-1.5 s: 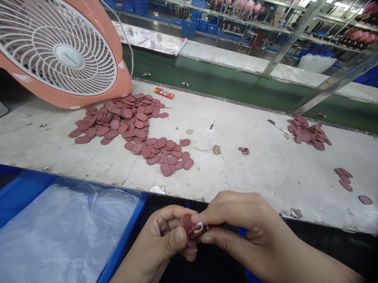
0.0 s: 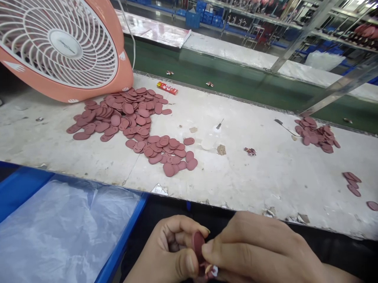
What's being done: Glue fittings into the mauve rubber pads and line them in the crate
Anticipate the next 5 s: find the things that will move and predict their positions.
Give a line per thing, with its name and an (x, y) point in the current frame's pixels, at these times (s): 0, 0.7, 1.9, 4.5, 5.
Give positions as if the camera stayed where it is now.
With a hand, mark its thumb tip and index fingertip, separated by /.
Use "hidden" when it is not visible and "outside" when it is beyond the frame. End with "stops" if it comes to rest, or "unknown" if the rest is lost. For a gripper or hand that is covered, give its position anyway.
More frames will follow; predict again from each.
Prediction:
small painted figurine fitting: (210, 270) (203, 236) (200, 232) (62, 184) hidden
mauve oval rubber pad: hidden (197, 228) (195, 226) (68, 180) (77, 178)
right hand: (218, 271)/(204, 260) (213, 239)/(202, 242) (208, 237)/(196, 239) unknown

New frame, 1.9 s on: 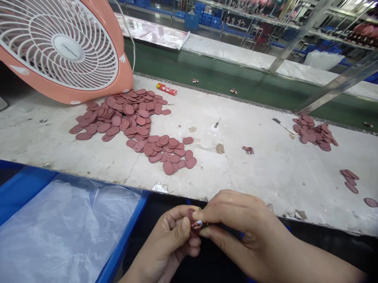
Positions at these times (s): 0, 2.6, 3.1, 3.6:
small painted figurine fitting: (198, 225) (65, 184) hidden hidden
mauve oval rubber pad: (193, 220) (71, 180) (79, 178) hidden
left hand: (195, 218)/(199, 216) (71, 180)/(70, 181) (84, 173)/(79, 174) unknown

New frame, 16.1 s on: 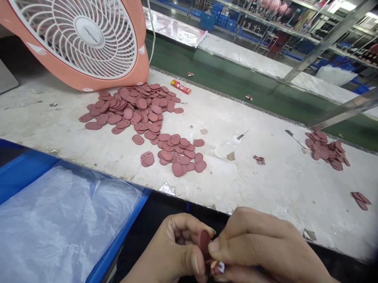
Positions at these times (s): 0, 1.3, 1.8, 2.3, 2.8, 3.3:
small painted figurine fitting: (217, 267) (217, 259) (216, 253) (212, 243) (193, 226) (200, 230)
mauve oval rubber pad: (204, 245) (207, 245) (206, 241) (203, 233) (189, 231) (195, 219)
left hand: (210, 262)/(209, 240) (208, 249)/(213, 241) (210, 244)/(213, 240) (205, 237)/(211, 234) (179, 216)/(195, 223) (174, 223)/(196, 215)

